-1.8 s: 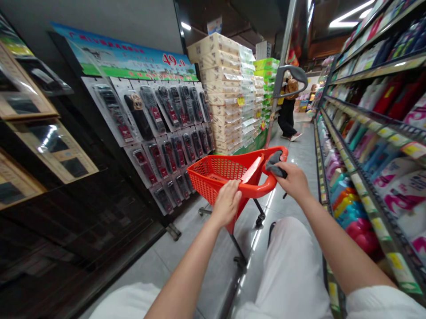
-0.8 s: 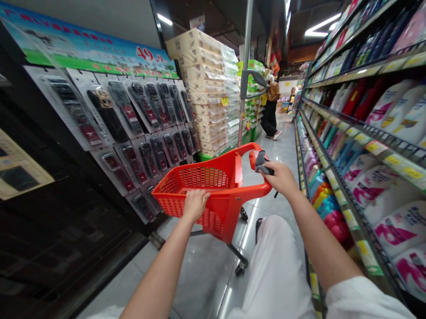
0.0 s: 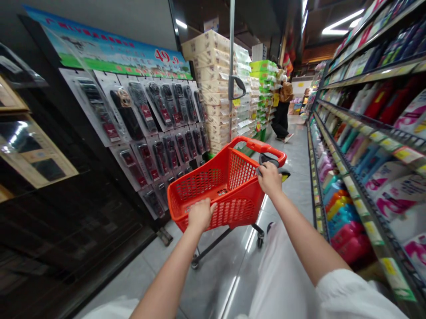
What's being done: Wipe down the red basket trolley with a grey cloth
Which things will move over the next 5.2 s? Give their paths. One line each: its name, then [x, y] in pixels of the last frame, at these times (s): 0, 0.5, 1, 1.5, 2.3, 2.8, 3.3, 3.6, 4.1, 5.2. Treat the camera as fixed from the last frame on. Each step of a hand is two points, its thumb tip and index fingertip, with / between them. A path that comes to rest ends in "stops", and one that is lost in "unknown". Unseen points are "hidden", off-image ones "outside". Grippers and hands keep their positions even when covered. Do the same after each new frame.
red basket trolley: [221, 193] [218, 203] [217, 216] [217, 221] [201, 225] [197, 228] [193, 229] [193, 230] [196, 227] [190, 228]
grey cloth with yellow patch: [268, 164] [245, 186] [238, 225] [240, 173] [217, 159] [202, 173] [171, 179] [193, 177] [174, 182] [206, 152]
left hand: [213, 203]/[207, 205] [213, 217]/[212, 210] [194, 191]/[183, 180] [183, 195]/[182, 195] [164, 195]/[155, 194] [155, 201]/[156, 201] [151, 205]/[151, 205] [151, 205]/[152, 203] [151, 203]/[152, 205] [145, 208]/[148, 206]
right hand: [260, 171]/[259, 169] [239, 198]/[236, 196] [239, 244]/[234, 242] [241, 184]/[236, 181] [219, 165]/[214, 159] [205, 177]/[202, 166] [154, 191]/[152, 187] [188, 184]/[187, 176] [153, 195]/[149, 186] [213, 151]/[210, 145]

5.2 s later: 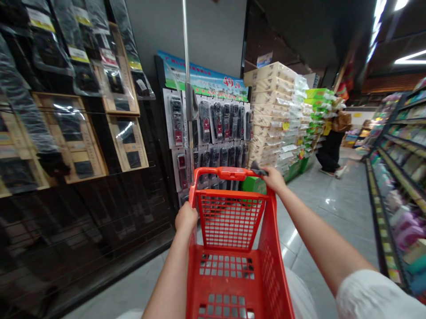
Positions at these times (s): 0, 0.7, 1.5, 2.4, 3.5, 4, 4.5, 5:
grey cloth with yellow patch: [258, 169] [228, 165] [205, 182] [241, 169] [242, 178] [258, 175] [264, 201] [262, 169]
right hand: [267, 170]/[263, 162] [213, 171]/[211, 169] [205, 193]/[194, 181] [226, 175]/[220, 168] [248, 185]/[235, 183] [266, 179]/[260, 182] [272, 211]/[266, 212] [273, 175]/[266, 165]

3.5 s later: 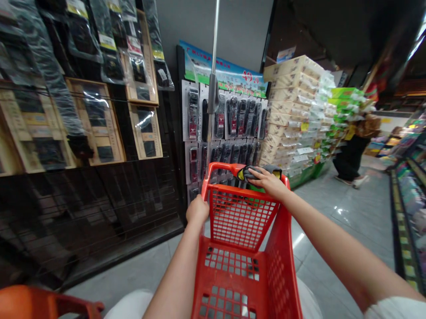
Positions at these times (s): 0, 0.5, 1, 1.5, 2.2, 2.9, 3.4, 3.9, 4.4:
red basket trolley: [241, 244] [237, 245] [236, 245] [238, 244] [236, 242] [237, 243] [238, 245] [235, 242] [233, 231]
grey cloth with yellow patch: [254, 176] [271, 175] [277, 202] [276, 169] [242, 165] [218, 179] [223, 179] [217, 148] [200, 73]
left hand: [204, 202]/[205, 202] [204, 201]/[204, 201] [202, 202]/[202, 201] [202, 201]/[202, 201] [202, 204]/[202, 203] [202, 204]/[202, 204] [202, 204]/[203, 205] [203, 205]/[198, 186] [199, 207]/[199, 187]
right hand: [260, 184]/[247, 181] [280, 180]/[273, 182] [284, 214]/[277, 214] [287, 176]/[281, 165] [223, 166]/[221, 164] [215, 190]/[204, 176] [209, 190]/[199, 186] [224, 155]/[218, 142] [202, 98]/[195, 80]

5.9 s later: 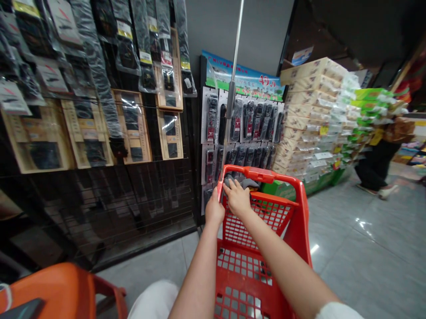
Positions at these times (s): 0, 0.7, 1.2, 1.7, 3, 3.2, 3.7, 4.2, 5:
grey cloth with yellow patch: [241, 183] [243, 183] [279, 194] [228, 185] [220, 202] [240, 176] [244, 182] [255, 187] [254, 181]
left hand: [221, 203]/[220, 185] [221, 203]/[221, 185] [221, 203]/[221, 185] [219, 196]/[218, 185] [198, 189]/[218, 190] [209, 185]/[218, 189] [219, 188]/[218, 191] stops
right hand: [230, 194]/[223, 184] [236, 197]/[230, 184] [273, 202]/[268, 193] [229, 191]/[220, 181] [224, 215]/[214, 208] [241, 178]/[243, 165] [242, 194]/[242, 181] [257, 195]/[253, 191] [262, 186]/[255, 175]

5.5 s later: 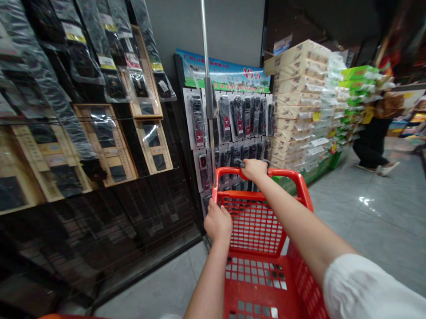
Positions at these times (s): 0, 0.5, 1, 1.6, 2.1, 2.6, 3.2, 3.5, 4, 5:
red basket trolley: [258, 250] [259, 246] [261, 250] [264, 253] [261, 253] [258, 253] [260, 260] [255, 257] [250, 243] [250, 247]
grey cloth with yellow patch: [242, 165] [224, 167] [260, 163] [294, 193] [277, 187] [227, 190] [274, 191] [272, 187] [272, 205] [268, 204]
left hand: [221, 208]/[214, 203] [216, 210]/[213, 202] [218, 209]/[217, 201] [218, 208]/[216, 201] [217, 208]/[215, 201] [215, 208]/[213, 201] [214, 208]/[207, 193] [214, 210]/[210, 194] [215, 206]/[207, 190] [213, 203]/[204, 191]
right hand: [243, 167]/[244, 168] [230, 174]/[225, 170] [264, 167]/[265, 167] [298, 204]/[289, 197] [281, 193]/[277, 187] [221, 198]/[220, 193] [272, 199]/[270, 193] [267, 193]/[268, 191] [272, 212]/[269, 199] [262, 210]/[257, 200]

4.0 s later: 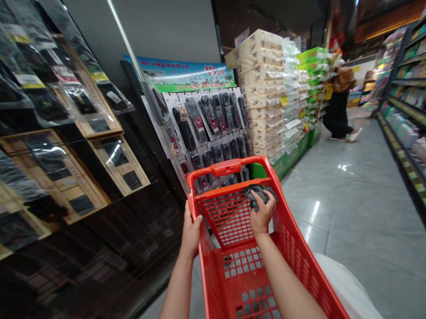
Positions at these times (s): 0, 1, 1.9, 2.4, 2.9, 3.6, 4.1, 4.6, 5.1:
red basket trolley: [243, 241] [244, 245] [247, 253] stops
grey cloth with yellow patch: [258, 196] [254, 197] [219, 221] [216, 216] [259, 189] [261, 191] [260, 208] [222, 212] [253, 204]
right hand: [258, 204]/[253, 192] [250, 204]/[243, 196] [216, 228]/[211, 225] [213, 226]/[207, 221] [257, 198]/[251, 188] [260, 195]/[263, 189] [257, 210]/[261, 206] [225, 220]/[220, 212] [251, 212]/[250, 203]

